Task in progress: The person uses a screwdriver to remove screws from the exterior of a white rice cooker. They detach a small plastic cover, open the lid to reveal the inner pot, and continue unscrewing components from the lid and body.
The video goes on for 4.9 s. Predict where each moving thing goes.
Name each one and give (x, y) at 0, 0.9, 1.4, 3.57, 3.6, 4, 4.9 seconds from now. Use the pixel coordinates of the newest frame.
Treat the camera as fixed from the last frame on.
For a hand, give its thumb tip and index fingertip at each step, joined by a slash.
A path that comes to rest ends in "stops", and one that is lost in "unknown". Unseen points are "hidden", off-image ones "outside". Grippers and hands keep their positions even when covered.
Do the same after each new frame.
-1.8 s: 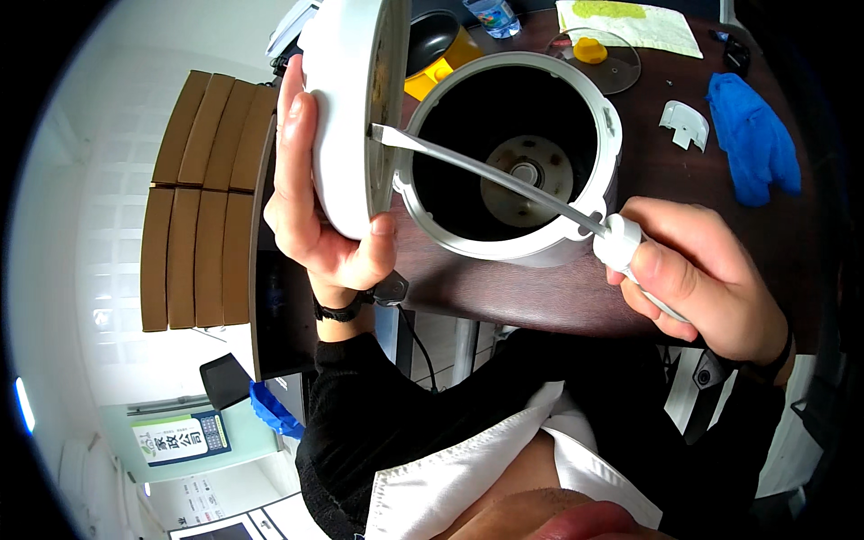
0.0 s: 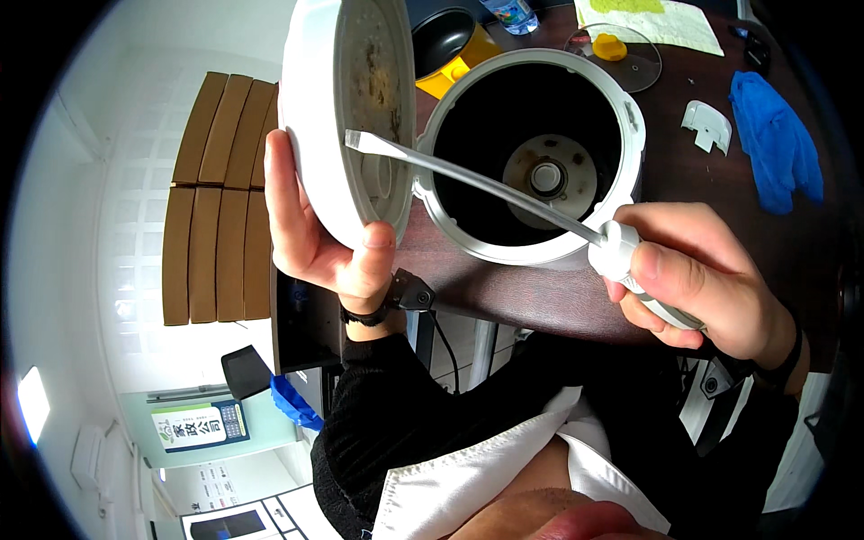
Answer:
flathead screwdriver with white and grey handle: (553, 216) (558, 206) (595, 190) (647, 285) (648, 283) (626, 257) (552, 218)
white rice cooker lid: hidden (353, 125) (363, 126) (518, 171) (519, 169) (483, 144) (395, 137)
right hand: (630, 249)/(616, 299) (632, 247)/(619, 276) (661, 229)/(666, 283) (655, 317)/(657, 328) (655, 315)/(658, 324) (635, 294)/(635, 288) (589, 261)/(572, 245)

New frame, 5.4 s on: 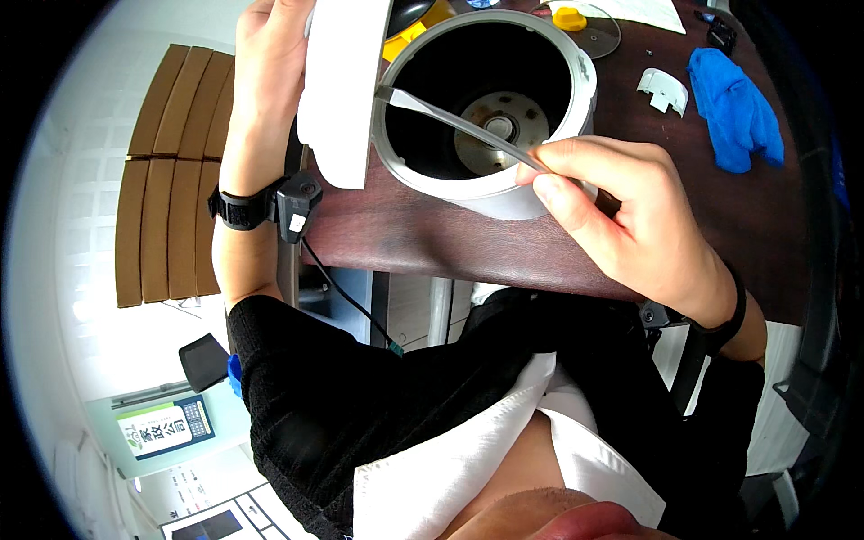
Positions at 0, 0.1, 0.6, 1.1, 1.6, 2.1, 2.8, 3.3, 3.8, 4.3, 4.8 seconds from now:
flathead screwdriver with white and grey handle: (506, 147) (506, 149) (507, 153) (497, 153) (460, 135) (394, 135) (393, 136) (406, 130) (376, 122) (340, 110) (335, 114)
white rice cooker lid: (344, 84) (344, 84) (343, 85) (333, 83) (313, 82) (274, 95) (278, 93) (280, 88) (269, 69) (266, 81) (265, 87)
left hand: (363, 4)/outside (362, 3)/outside outside outside outside (273, 10)/outside outside outside (190, 20)/outside (176, 27)/outside (183, 18)/outside
right hand: (544, 185)/(526, 169) (544, 187)/(526, 171) (544, 190)/(525, 173) (532, 192)/(513, 174) (496, 175)/(486, 156) (435, 163)/(457, 160) (424, 169)/(455, 165) (438, 166)/(468, 163) (411, 153)/(444, 164) (367, 137)/(407, 140) (364, 141)/(419, 153)

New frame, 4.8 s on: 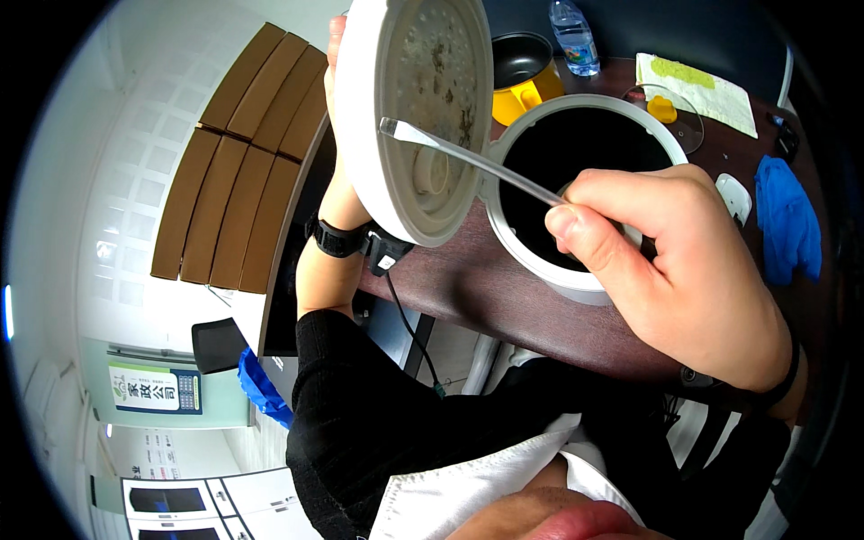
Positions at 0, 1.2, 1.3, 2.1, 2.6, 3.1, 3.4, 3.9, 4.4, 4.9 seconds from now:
flathead screwdriver with white and grey handle: (524, 184) (521, 190) (520, 188) (528, 174) (590, 169) (614, 150) (639, 157) (656, 131) (672, 142) (664, 110)
white rice cooker lid: (414, 111) (413, 114) (415, 115) (418, 115) (441, 114) (459, 107) (478, 110) (495, 107) (508, 98) (500, 97)
left hand: outside/(444, 3) outside/(424, 0) outside/(425, 1) (405, 8)/(447, 14) (414, 10)/(445, 12) (449, 5)/(461, 10) (467, 3)/(472, 8) outside/(493, 36) outside/(502, 26) outside/(500, 22)
right hand: (555, 225)/(584, 246) (544, 229)/(596, 259) (546, 228)/(598, 258) (551, 213)/(605, 236) (639, 208)/(676, 235) (624, 192)/(678, 246) (659, 194)/(716, 251) (667, 184)/(707, 196) (673, 191)/(707, 202) (676, 153)/(720, 165)

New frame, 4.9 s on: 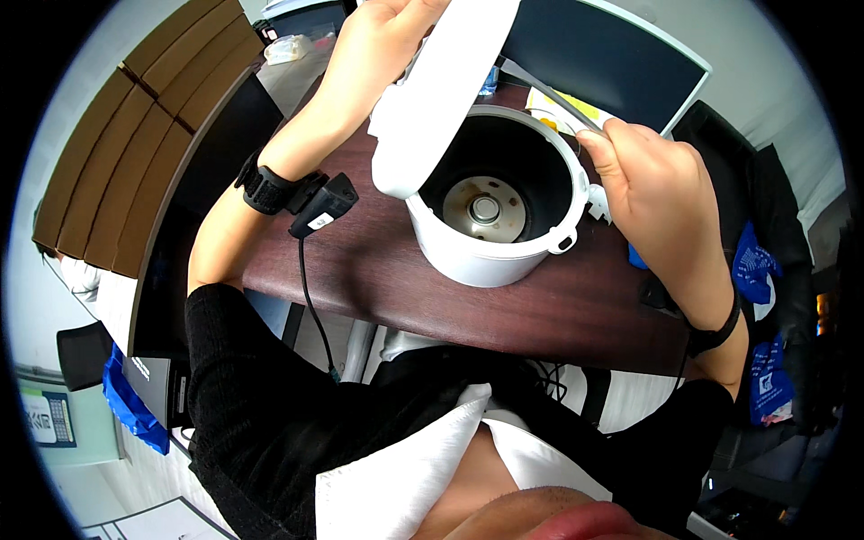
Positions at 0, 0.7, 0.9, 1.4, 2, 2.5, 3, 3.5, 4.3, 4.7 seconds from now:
flathead screwdriver with white and grey handle: (575, 113) (584, 176) (588, 159) (589, 158) (590, 174) (625, 202) (626, 229) (609, 248) (592, 243) (572, 231)
white rice cooker lid: (441, 85) (470, 108) (475, 110) (472, 109) (474, 116) (491, 136) (491, 146) (484, 158) (491, 159) (493, 154)
left hand: outside/(463, 30) (486, 18)/(489, 43) (490, 19)/(490, 45) (490, 18)/(485, 45) (499, 29)/(492, 54) (535, 63)/(505, 81) (550, 86)/(508, 95) (554, 119)/(505, 117) (548, 101)/(514, 105) (540, 89)/(513, 95)
right hand: (579, 140)/(609, 152) (595, 182)/(596, 241) (590, 184)/(603, 223) (589, 183)/(600, 206) (595, 189)/(625, 245) (628, 217)/(666, 266) (628, 242)/(667, 286) (605, 257)/(635, 291) (591, 252)/(603, 293) (571, 250)/(565, 276)

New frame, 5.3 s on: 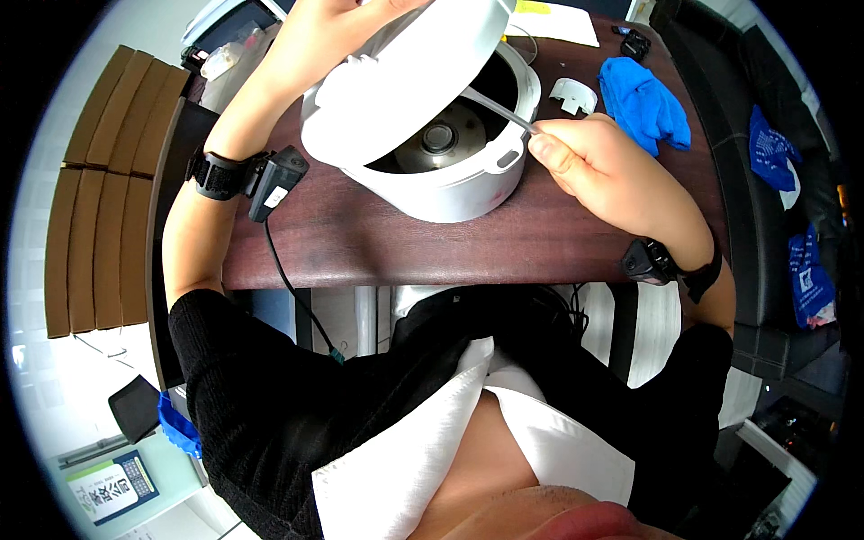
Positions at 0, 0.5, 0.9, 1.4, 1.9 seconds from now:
flathead screwdriver with white and grey handle: (524, 124) (535, 124) (556, 114) (575, 145) (571, 147)
white rice cooker lid: (408, 74) (401, 77) (402, 76) (422, 89) (422, 92)
left hand: outside/(407, 8) outside/(412, 10) outside/(411, 7) (480, 14)/(430, 30) (484, 21)/(438, 37)
right hand: (523, 147)/(531, 169) (532, 144)/(552, 160) (555, 125)/(593, 190) (568, 150)/(628, 194) (567, 153)/(623, 194)

